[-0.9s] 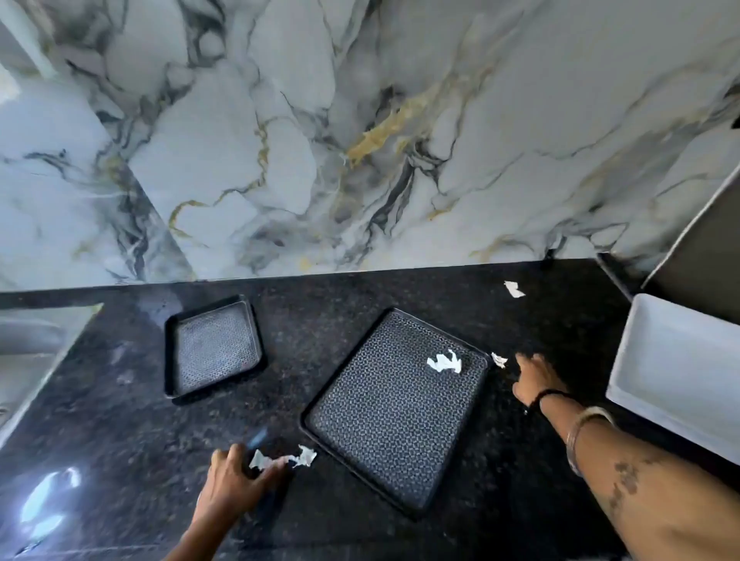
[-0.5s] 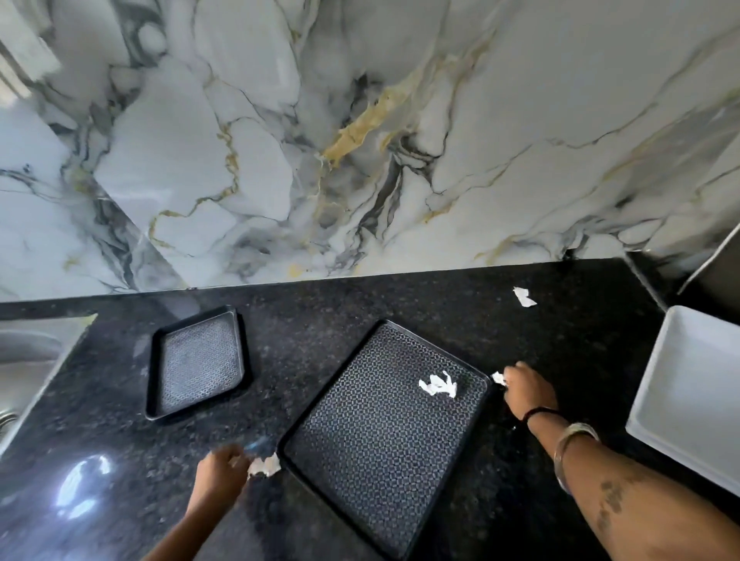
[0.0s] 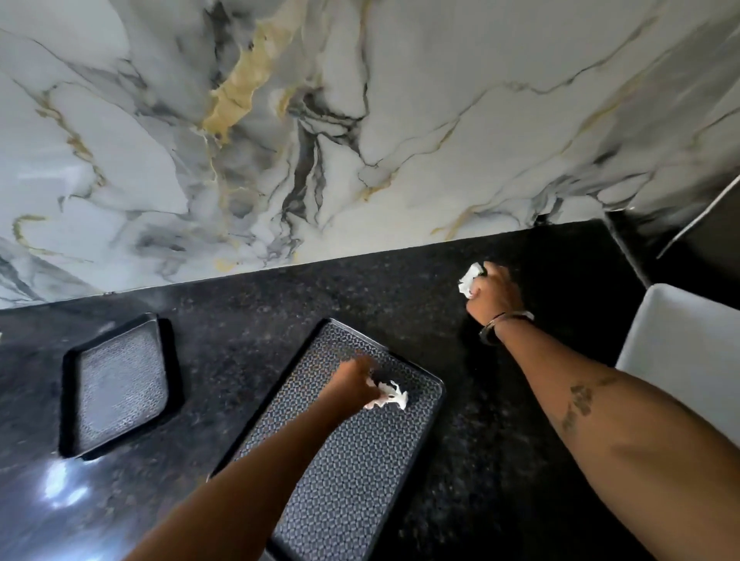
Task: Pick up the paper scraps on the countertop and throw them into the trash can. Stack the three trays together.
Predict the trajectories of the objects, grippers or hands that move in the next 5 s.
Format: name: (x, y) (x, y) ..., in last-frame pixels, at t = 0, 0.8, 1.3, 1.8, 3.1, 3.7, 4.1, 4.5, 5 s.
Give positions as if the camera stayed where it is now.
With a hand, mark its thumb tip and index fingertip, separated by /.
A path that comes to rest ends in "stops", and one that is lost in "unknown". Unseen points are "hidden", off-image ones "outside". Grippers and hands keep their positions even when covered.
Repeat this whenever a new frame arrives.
large black patterned tray: (335, 445) (335, 445) (335, 445) (335, 445) (339, 495) outside stops
deep white plastic tray: (688, 353) (688, 353) (688, 353) (688, 353) (688, 353) (721, 398) (453, 352) (357, 497) (366, 482)
jagged white paper scrap: (391, 396) (510, 460) hidden hidden hidden hidden hidden hidden hidden
folded white paper scrap: (474, 273) (516, 419) hidden hidden hidden hidden hidden hidden hidden
left hand: (379, 395)/(379, 378) (509, 455)/(508, 465) outside outside (242, 509)/(241, 486) (269, 468)/(243, 447) (246, 446)/(269, 428) (232, 519)/(242, 529) (127, 416)/(139, 416)
right hand: (476, 302)/(475, 294) (523, 433)/(524, 443) outside outside (458, 515)/(467, 522) (662, 445)/(660, 445) (516, 450)/(514, 437) (429, 539)/(426, 516) (420, 486)/(448, 462)

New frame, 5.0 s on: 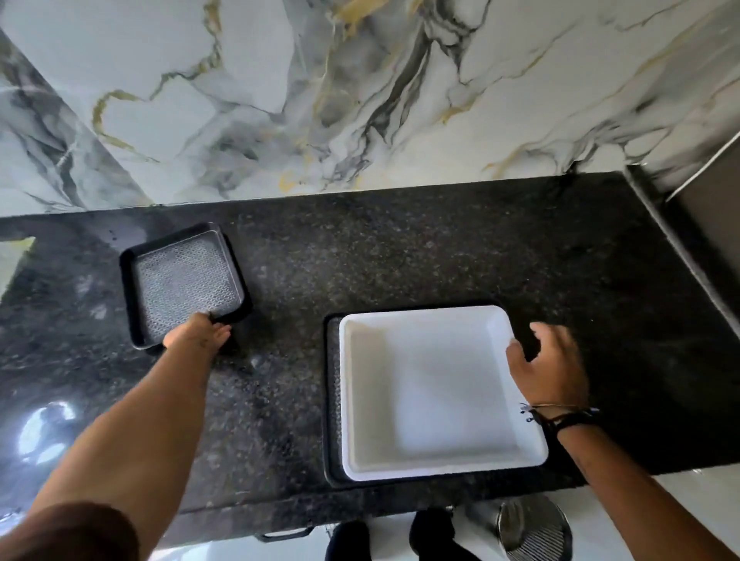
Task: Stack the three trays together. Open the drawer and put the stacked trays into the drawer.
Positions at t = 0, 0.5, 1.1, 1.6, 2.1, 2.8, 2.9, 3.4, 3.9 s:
large black patterned tray: (332, 399) (332, 399) (332, 399) (332, 399) (332, 399) (332, 399) (332, 399) (408, 439) outside
deep white plastic tray: (437, 391) (437, 391) (437, 391) (437, 391) (437, 391) (437, 391) (437, 391) (432, 447) outside
small black patterned tray: (183, 285) (423, 329) (426, 384) (431, 372) (431, 372) (431, 372) (431, 372) (420, 398) outside
wire basket drawer: hidden hidden hidden outside (321, 519) outside stops
left hand: (203, 309)/(206, 317) (347, 349)/(336, 352) (367, 402)/(366, 397) (304, 515)/(255, 457) (306, 506)/(257, 447) (296, 475)/(262, 441) (297, 448)/(281, 432) (343, 460)/(322, 460) outside
right hand: (514, 344)/(535, 327) (479, 308)/(476, 306) (472, 390)/(484, 381) outside outside/(289, 552) outside outside (532, 429)/(531, 448) outside

